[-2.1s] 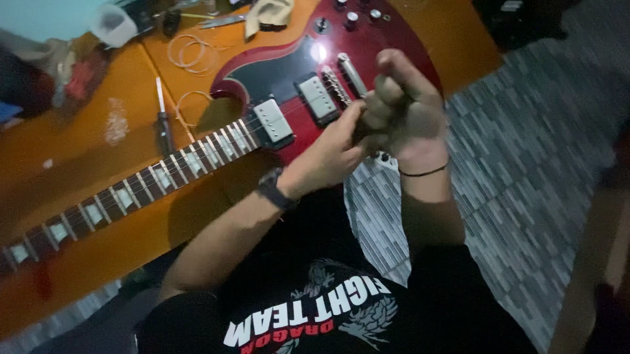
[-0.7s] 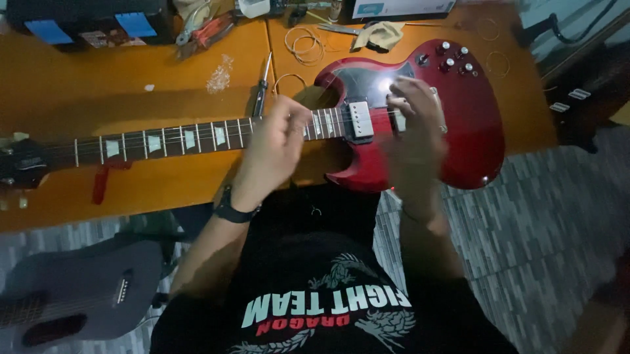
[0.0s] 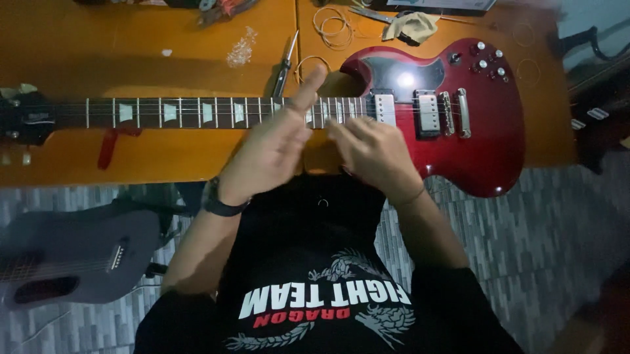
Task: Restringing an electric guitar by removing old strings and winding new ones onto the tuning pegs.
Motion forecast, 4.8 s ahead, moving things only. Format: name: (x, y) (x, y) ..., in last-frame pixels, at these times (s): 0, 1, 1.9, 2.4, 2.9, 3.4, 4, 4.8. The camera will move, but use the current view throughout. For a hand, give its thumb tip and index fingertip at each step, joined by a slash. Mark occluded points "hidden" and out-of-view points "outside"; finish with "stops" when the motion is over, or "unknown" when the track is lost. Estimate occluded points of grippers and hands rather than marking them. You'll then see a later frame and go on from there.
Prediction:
thin metal guitar string: (325, 120) (354, 154) (314, 129) (256, 115) (212, 142) (194, 179) (155, 187) (134, 190)
left hand: (316, 135)/(316, 145) (334, 134)/(347, 142) (281, 126)/(300, 138) (234, 127)/(257, 132) (196, 155)/(208, 160) (168, 180)/(193, 188) (113, 206)/(127, 201) (99, 208)/(108, 208)
right hand: (336, 135)/(329, 129) (363, 124)/(360, 122) (341, 120)/(339, 119) (287, 128)/(265, 110) (232, 134)/(219, 135) (199, 152)/(191, 155) (185, 146)/(168, 142) (157, 173)/(155, 189)

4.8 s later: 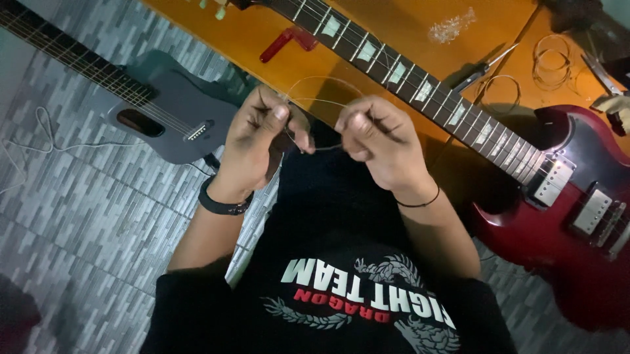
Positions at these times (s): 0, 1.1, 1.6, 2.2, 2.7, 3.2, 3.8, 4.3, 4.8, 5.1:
thin metal guitar string: (321, 112) (324, 148) (330, 152) (327, 131) (320, 120) (324, 119) (303, 99) (314, 155) (267, 114) (225, 100)
left hand: (283, 108)/(285, 111) (306, 123)/(316, 123) (307, 125)/(312, 131) (307, 124)/(311, 132) (304, 115)/(325, 134) (291, 107)/(319, 115) (266, 104)/(269, 108) (288, 121)/(296, 140) (232, 122)/(241, 123) (196, 111)/(207, 112)
right hand: (356, 112)/(338, 122) (388, 83)/(372, 96) (370, 113)/(364, 120) (346, 123)/(344, 135) (335, 118)/(328, 122) (338, 118)/(334, 124) (344, 139)/(344, 142) (308, 137)/(297, 138) (304, 99)/(292, 92) (276, 124)/(277, 124)

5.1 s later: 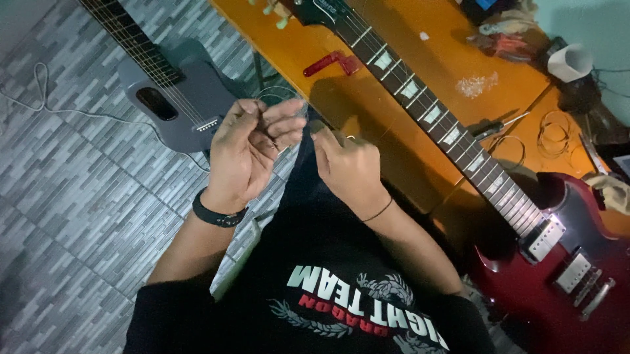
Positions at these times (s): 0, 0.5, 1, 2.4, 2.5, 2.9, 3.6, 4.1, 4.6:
thin metal guitar string: (280, 102) (285, 127) (313, 137) (324, 153) (324, 158) (321, 147) (318, 141) (309, 153) (324, 148)
left hand: (254, 107)/(264, 111) (293, 135)/(296, 132) (295, 147)/(305, 153) (312, 142)/(317, 146) (308, 136)/(314, 141) (304, 133)/(309, 140) (313, 145)/(309, 154) (303, 129)/(307, 134) (303, 152)/(298, 163)
right hand: (318, 135)/(318, 135) (304, 147)/(312, 159) (351, 109)/(349, 113) (317, 150)/(334, 146) (320, 145)/(335, 144) (341, 130)/(339, 138) (330, 136)/(331, 142) (329, 137)/(329, 142) (346, 123)/(347, 130)

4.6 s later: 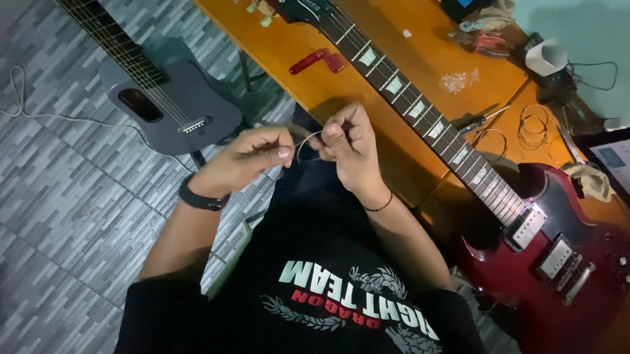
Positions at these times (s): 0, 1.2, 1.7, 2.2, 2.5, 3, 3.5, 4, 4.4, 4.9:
thin metal guitar string: (311, 146) (319, 151) (329, 147) (335, 133) (334, 136) (324, 146) (327, 161) (318, 140) (325, 144) (331, 144)
left hand: (290, 150)/(285, 161) (305, 194)/(318, 169) (317, 176)/(324, 139) (314, 157)/(313, 148) (294, 142)/(298, 148) (320, 151)/(312, 153) (315, 170)/(314, 156) (290, 125)/(298, 125) (321, 150)/(314, 144) (317, 171)/(328, 170)
right hand: (332, 120)/(333, 127) (335, 126)/(332, 139) (357, 116)/(354, 134) (374, 119)/(366, 135) (381, 120)/(378, 129) (348, 137)/(348, 141) (352, 129)/(350, 135) (343, 134)/(345, 137) (357, 125)/(357, 133) (362, 118)/(361, 126)

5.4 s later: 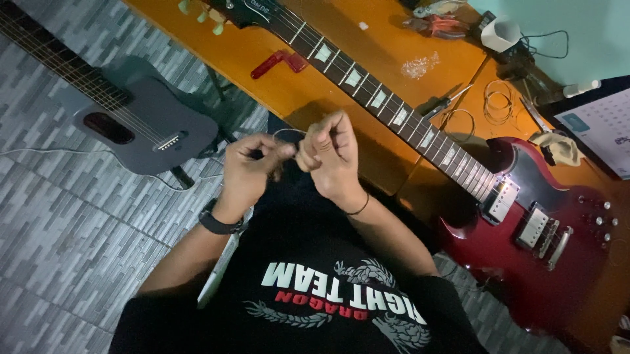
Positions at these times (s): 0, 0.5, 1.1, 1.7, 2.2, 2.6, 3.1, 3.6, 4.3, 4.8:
thin metal guitar string: (289, 139) (286, 139) (293, 152) (271, 138) (274, 144) (286, 132) (287, 142) (286, 132) (293, 134) (309, 121)
left hand: (291, 147)/(284, 151) (276, 149)/(260, 149) (288, 190)/(286, 184) (263, 132)/(264, 129) (257, 122)/(274, 128) (266, 122)/(282, 120) (268, 120)/(285, 125) (263, 120)/(276, 122) (273, 119)/(292, 117) (286, 114)/(285, 110)
right hand: (319, 129)/(320, 133) (318, 122)/(320, 132) (312, 120)/(315, 129) (300, 140)/(305, 143) (297, 148)/(289, 144) (297, 135)/(291, 133) (301, 151)/(292, 166) (285, 147)/(283, 145) (296, 160)/(290, 140) (305, 144)/(304, 121)

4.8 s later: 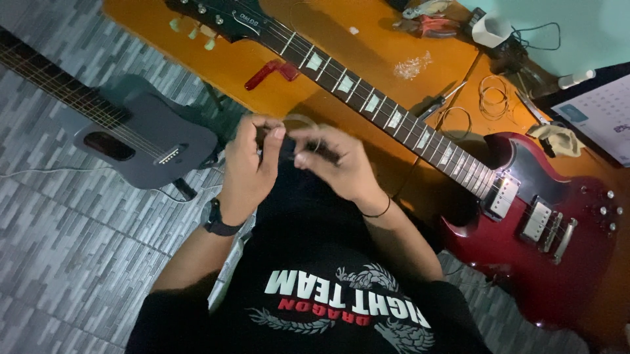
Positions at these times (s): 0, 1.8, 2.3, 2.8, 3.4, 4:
thin metal guitar string: (300, 135) hidden hidden hidden outside outside
red plastic string winder: (270, 72) (270, 72) (270, 72) (264, 80) (148, 43) (150, 31)
right hand: (299, 155)/(297, 133) (374, 94)/(383, 77) (364, 106)/(364, 98) (272, 97)/(267, 70) (331, 84)/(347, 54) (324, 91)/(341, 64)

